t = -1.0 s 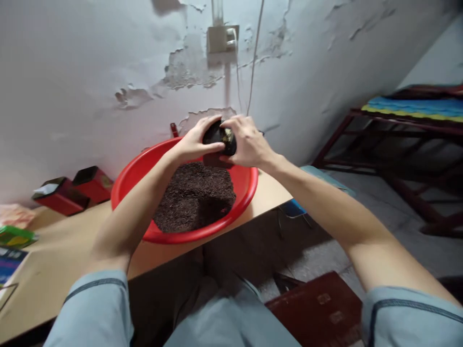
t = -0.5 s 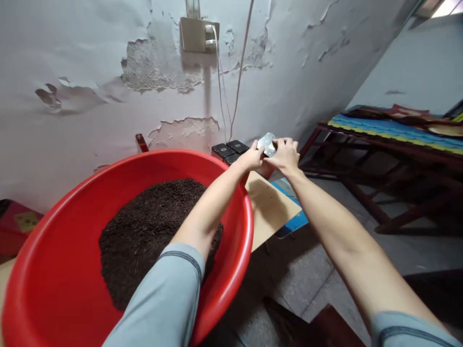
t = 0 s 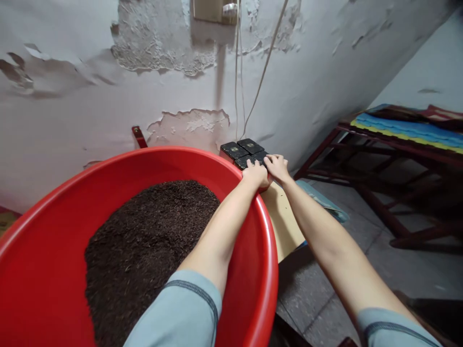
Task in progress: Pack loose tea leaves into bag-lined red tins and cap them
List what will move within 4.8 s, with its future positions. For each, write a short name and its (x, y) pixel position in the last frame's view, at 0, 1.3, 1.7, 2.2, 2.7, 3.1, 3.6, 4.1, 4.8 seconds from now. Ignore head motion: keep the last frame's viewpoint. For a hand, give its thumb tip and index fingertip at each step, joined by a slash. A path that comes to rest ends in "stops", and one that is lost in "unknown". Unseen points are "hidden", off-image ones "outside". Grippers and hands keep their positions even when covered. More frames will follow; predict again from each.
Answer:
red rectangular tea tin: hidden outside outside (2, 265) (149, 228) (143, 234) (148, 235) (146, 258) (148, 253)
black tin lid with gold underside: hidden outside hidden hidden (132, 233) (132, 232) (182, 234) (185, 230) (185, 230)
clear plastic liner bag: hidden hidden hidden hidden hidden hidden (141, 241) (148, 260) (146, 241)
left hand: (266, 179)/(263, 166) outside outside outside (142, 229)/(137, 217) (132, 222)/(135, 213) (115, 228)/(135, 222) (124, 251)/(143, 249) (122, 244)/(117, 244)
right hand: (264, 160)/(264, 157) outside outside (68, 275)/(72, 277) (165, 225)/(163, 226) (152, 228)/(152, 212) (201, 219)/(196, 217) (159, 250)/(161, 250) (174, 222)/(172, 227)

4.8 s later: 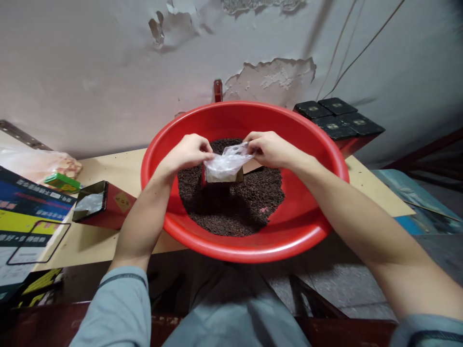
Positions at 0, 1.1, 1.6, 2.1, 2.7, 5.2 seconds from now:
red rectangular tea tin: (221, 176) (219, 180) (220, 182) (222, 179) (222, 176) (229, 168)
left hand: (213, 158)/(210, 159) (212, 174)/(216, 145) (203, 171)/(205, 148) (218, 177)/(222, 164) (214, 190)/(219, 155) unknown

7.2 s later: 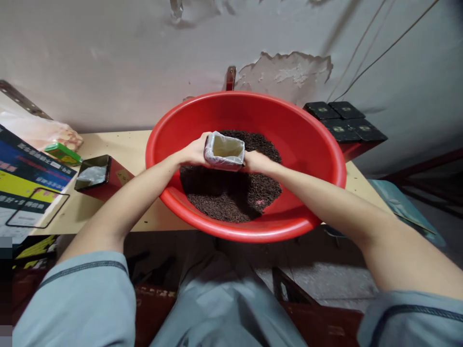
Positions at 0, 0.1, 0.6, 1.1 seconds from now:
red rectangular tea tin: (225, 154) (222, 153) (225, 156) (214, 146)
clear plastic liner bag: (225, 149) (222, 149) (225, 151) (215, 141)
left hand: (215, 169)/(218, 137) (211, 168)/(216, 137) (212, 173)/(218, 142) (206, 161)/(210, 133)

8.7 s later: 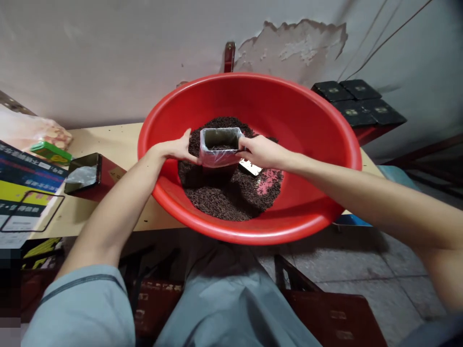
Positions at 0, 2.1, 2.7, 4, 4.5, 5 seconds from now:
red rectangular tea tin: (221, 149) (232, 163) stops
clear plastic liner bag: (221, 143) (232, 156) stops
left hand: (204, 166)/(199, 130) (96, 140)/(140, 93) (153, 144)/(154, 107) (218, 168)/(221, 146) (216, 173)/(221, 145) (217, 173)/(222, 146)
right hand: (237, 154)/(238, 155) (236, 140)/(232, 129) (233, 138)/(227, 132) (242, 131)/(246, 131) (227, 143)/(223, 135) (231, 131)/(225, 121)

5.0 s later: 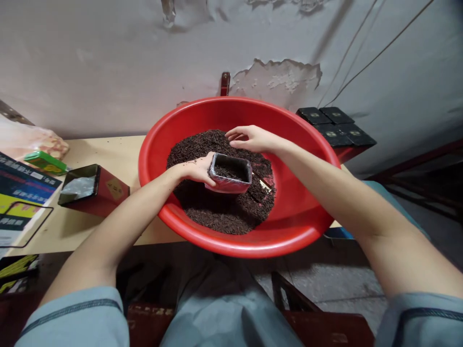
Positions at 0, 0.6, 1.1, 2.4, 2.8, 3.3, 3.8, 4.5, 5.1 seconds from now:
red rectangular tea tin: (229, 175) (229, 176) (229, 174) (228, 184) (235, 177) (224, 187) (233, 188) (231, 183) (226, 192)
clear plastic liner bag: (230, 170) (230, 170) (230, 168) (228, 177) (236, 171) (224, 180) (233, 182) (231, 177) (226, 185)
left hand: (214, 187)/(219, 161) (214, 188)/(220, 162) (214, 185)/(218, 161) (213, 197)/(217, 161) (215, 198)/(221, 161) (209, 203)/(213, 166) (220, 203)/(222, 168) (215, 201)/(221, 168) (204, 172)/(203, 138)
right hand: (228, 148)/(222, 138) (202, 154)/(198, 140) (221, 141)/(213, 132) (241, 196)/(231, 156) (245, 198)/(236, 155) (237, 202)/(226, 157) (246, 200)/(236, 156) (240, 203)/(231, 157) (239, 205)/(233, 154)

